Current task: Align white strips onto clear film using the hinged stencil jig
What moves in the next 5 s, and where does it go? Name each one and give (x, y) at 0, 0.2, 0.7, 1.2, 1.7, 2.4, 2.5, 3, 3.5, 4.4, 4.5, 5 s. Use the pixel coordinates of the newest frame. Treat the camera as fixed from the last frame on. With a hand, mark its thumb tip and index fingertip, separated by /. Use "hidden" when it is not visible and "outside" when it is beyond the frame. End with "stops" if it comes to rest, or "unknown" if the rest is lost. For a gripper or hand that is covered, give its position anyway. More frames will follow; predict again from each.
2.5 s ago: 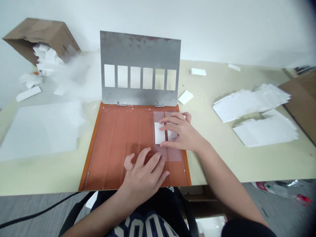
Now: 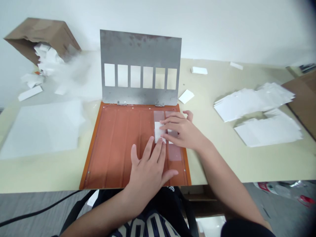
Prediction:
white card with clear film wrap: (160, 132) (160, 132) (160, 132) (160, 132) (160, 132) (160, 132) (159, 132) (159, 132) (159, 132) (160, 132) (160, 133) (183, 119)
left hand: (177, 168)/(166, 144) (177, 167)/(166, 144) (177, 167)/(166, 144) (177, 168)/(166, 144) (177, 170)/(165, 145) (178, 170)/(166, 145) (178, 170)/(166, 145) (178, 170)/(166, 145) (178, 170)/(166, 144) (177, 171)/(165, 144) (177, 171)/(165, 144) (184, 178)/(174, 149)
right hand: (163, 133)/(162, 132) (162, 130)/(164, 132) (162, 128)/(163, 129) (162, 129)/(162, 129) (161, 126)/(158, 118) (164, 130)/(160, 134) (164, 130)/(160, 135) (164, 131)/(160, 137) (166, 133)/(161, 139) (164, 125)/(163, 125) (163, 125)/(163, 125) (187, 113)/(183, 108)

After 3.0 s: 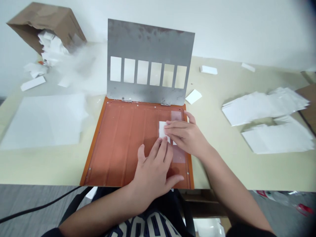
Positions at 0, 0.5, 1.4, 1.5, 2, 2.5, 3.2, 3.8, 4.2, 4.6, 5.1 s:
white card with clear film wrap: (164, 132) (164, 132) (164, 132) (164, 133) (191, 121) (264, 137) hidden hidden hidden hidden hidden
left hand: (182, 173)/(170, 145) (182, 172)/(170, 145) (181, 174)/(170, 145) (181, 174)/(169, 145) (188, 182)/(179, 151) (191, 184)/(183, 157) (186, 181)/(180, 164) (189, 183)/(181, 165) (189, 177)/(182, 154) (188, 168)/(181, 143) (190, 169)/(180, 144)
right hand: (170, 131)/(164, 137) (171, 133)/(165, 139) (169, 125)/(168, 125) (168, 125)/(168, 125) (195, 115)/(192, 108) (253, 123)/(259, 122) (180, 141)/(181, 131) (178, 144)/(180, 132) (187, 136)/(180, 133) (182, 143)/(181, 133) (183, 131)/(183, 134)

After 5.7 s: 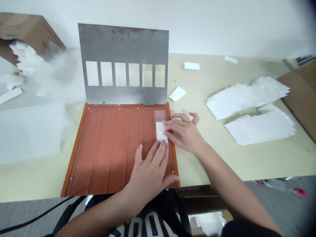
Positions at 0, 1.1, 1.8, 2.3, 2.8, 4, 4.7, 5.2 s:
left hand: (180, 174)/(168, 146) (179, 174)/(167, 146) (179, 173)/(167, 145) (179, 173)/(167, 146) (179, 172)/(167, 147) (179, 174)/(167, 146) (178, 176)/(167, 145) (174, 180)/(170, 150)
right hand: (166, 129)/(168, 133) (167, 130)/(162, 120) (167, 127)/(163, 126) (165, 132)/(162, 136) (166, 132)/(162, 137) (176, 134)/(167, 138) (165, 131)/(162, 123) (162, 131)/(163, 128)

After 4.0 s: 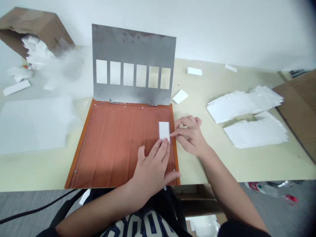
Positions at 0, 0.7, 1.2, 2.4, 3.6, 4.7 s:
clear film sheet with frosted backing: hidden hidden hidden outside (111, 145) (120, 144)
left hand: (180, 171)/(169, 144) (179, 173)/(169, 144) (175, 177)/(172, 148) (10, 143)/(30, 138) (105, 155)/(116, 141) (107, 166)/(118, 150)
right hand: (179, 134)/(169, 137) (168, 131)/(165, 122) (166, 129)/(166, 127) (177, 120)/(178, 114) (109, 150)/(97, 146) (117, 153)/(106, 143)

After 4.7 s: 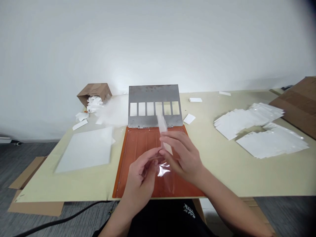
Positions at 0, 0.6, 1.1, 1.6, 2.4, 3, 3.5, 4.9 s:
clear film sheet with frosted backing: (163, 145) (170, 158) (177, 158) (180, 139) (145, 132) (144, 134) (146, 134) (147, 137)
left hand: (156, 161)/(162, 150) (163, 166)/(170, 160) (162, 164)/(170, 160) (159, 159)/(163, 152) (152, 158)/(160, 153) (155, 159)/(163, 152) (157, 159)/(164, 154) (158, 162)/(166, 157)
right hand: (163, 150)/(159, 142) (173, 152)/(178, 159) (175, 151)/(177, 158) unknown

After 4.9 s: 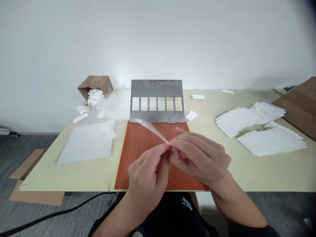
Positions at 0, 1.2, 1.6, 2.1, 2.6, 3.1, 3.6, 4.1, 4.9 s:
clear film sheet with frosted backing: (152, 130) (157, 132) (170, 136) (166, 130) (165, 133) (127, 131) (128, 130) (128, 131) (127, 136)
left hand: (162, 155)/(171, 150) (167, 155)/(174, 151) (160, 149)/(168, 146) (157, 152)/(163, 158) (154, 149)/(161, 149) (158, 150)/(159, 145) stops
right hand: (178, 145)/(172, 155) (180, 146)/(174, 152) (168, 145)/(172, 117) (181, 145)/(182, 154) (175, 145)/(177, 155) (165, 150)/(166, 151) (168, 147)/(165, 151) stops

